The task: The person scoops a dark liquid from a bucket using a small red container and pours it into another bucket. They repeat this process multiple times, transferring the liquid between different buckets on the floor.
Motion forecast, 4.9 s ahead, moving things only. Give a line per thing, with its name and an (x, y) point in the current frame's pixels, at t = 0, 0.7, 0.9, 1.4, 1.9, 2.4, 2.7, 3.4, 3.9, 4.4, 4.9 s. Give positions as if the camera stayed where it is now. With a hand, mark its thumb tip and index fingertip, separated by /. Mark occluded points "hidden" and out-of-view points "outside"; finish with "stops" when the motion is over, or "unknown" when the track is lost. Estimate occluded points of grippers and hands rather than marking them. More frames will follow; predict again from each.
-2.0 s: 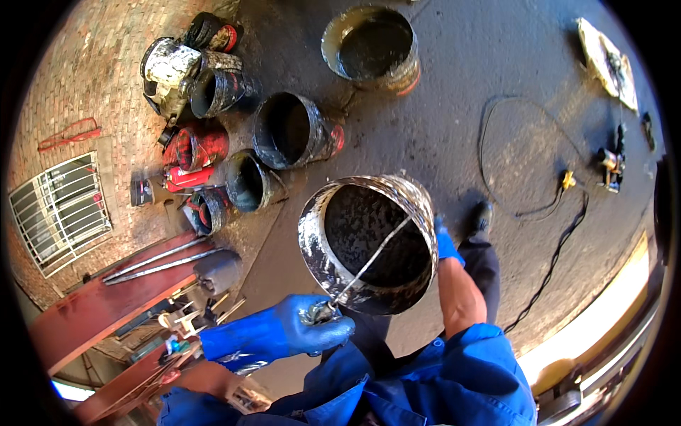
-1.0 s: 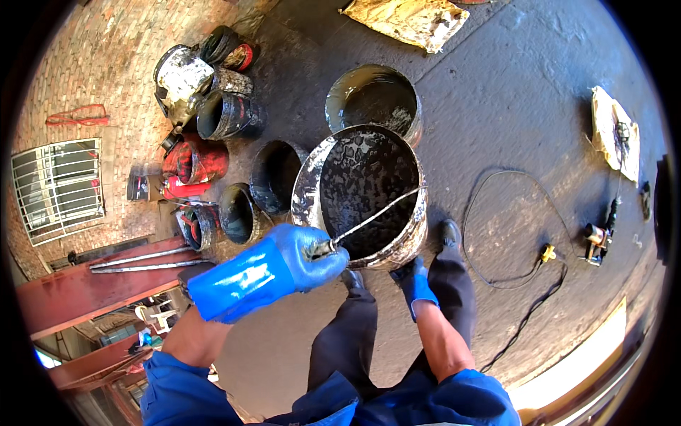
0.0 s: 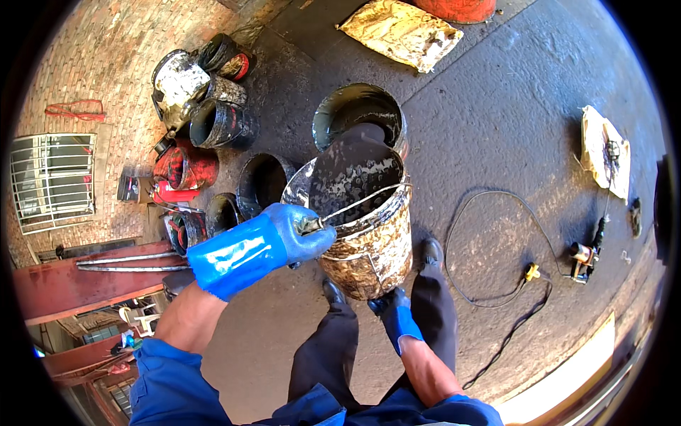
stained white bucket with wire handle: (353, 222) (351, 227) (352, 227) (351, 230) (351, 231) (345, 215) (334, 229) (262, 281) (232, 282) (227, 279) (216, 279)
left hand: (331, 236)/(317, 245) (329, 237)/(317, 244) (331, 238)/(319, 241) (331, 240)/(319, 241) (333, 244)/(319, 251) (317, 268)/(308, 270) (290, 298)/(278, 302) (198, 316)/(202, 319) (183, 288)/(191, 293) (187, 275)/(194, 277) (184, 274)/(192, 274)
right hand: (395, 285)/(382, 285) (392, 291)/(380, 291) (392, 292)/(380, 293) (389, 295)/(379, 297) (391, 296)/(379, 299) (402, 274)/(391, 273) (410, 273)/(401, 270) (359, 303)/(353, 305) (315, 300)/(309, 308) (294, 299)/(289, 304) (274, 300)/(270, 305)

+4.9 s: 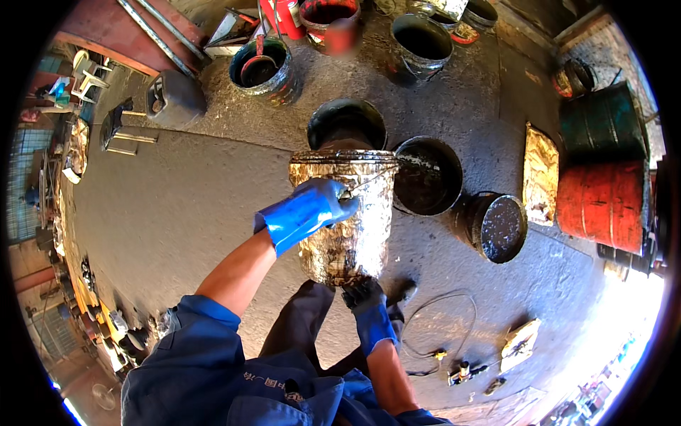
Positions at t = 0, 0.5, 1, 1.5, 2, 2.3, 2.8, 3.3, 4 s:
stained white bucket with wire handle: (344, 216) (343, 209) (347, 207) (347, 208) (347, 212) (349, 199) (356, 215) (349, 223) (365, 193)
left hand: (356, 204)/(343, 198) (359, 201)/(343, 192) (365, 203)/(345, 191) (367, 209)/(350, 193) (359, 229)/(346, 222) (355, 258)/(344, 249) (351, 297)/(335, 291) (351, 246)/(343, 241) (364, 198)/(351, 195)
right hand: (371, 279)/(363, 279) (373, 275)/(364, 276) (375, 274)/(365, 275) (376, 273)/(368, 275) (368, 276)/(357, 278) (366, 272)/(352, 268) (374, 281)/(362, 280) (378, 287)/(368, 292) (389, 270)/(380, 276)

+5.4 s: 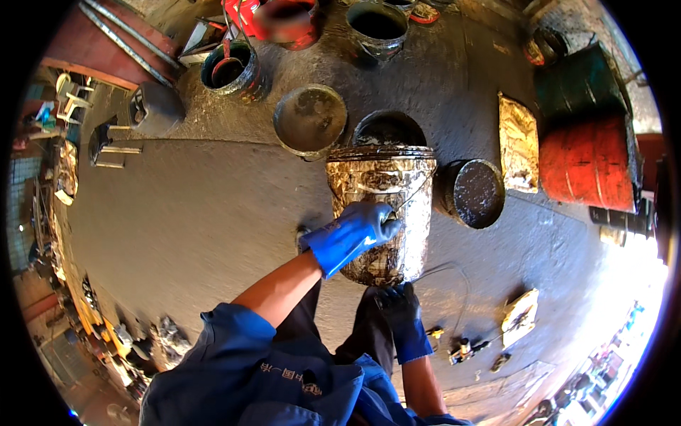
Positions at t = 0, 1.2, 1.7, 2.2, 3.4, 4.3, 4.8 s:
stained white bucket with wire handle: (381, 214) (416, 199) (427, 195) (435, 193) (426, 192) (195, 201) (190, 191)
left hand: (399, 224)/(388, 212) (413, 186)/(410, 196) (413, 188)/(414, 190) (421, 194)/(425, 192) (426, 251)/(433, 240) (182, 203)/(185, 204) (188, 201)/(190, 201)
right hand: (411, 285)/(397, 288) (475, 252)/(463, 257) (496, 239)/(484, 248) (513, 231)/(502, 244) (461, 264)/(448, 266) (315, 221)/(316, 218) (386, 246)/(385, 244)

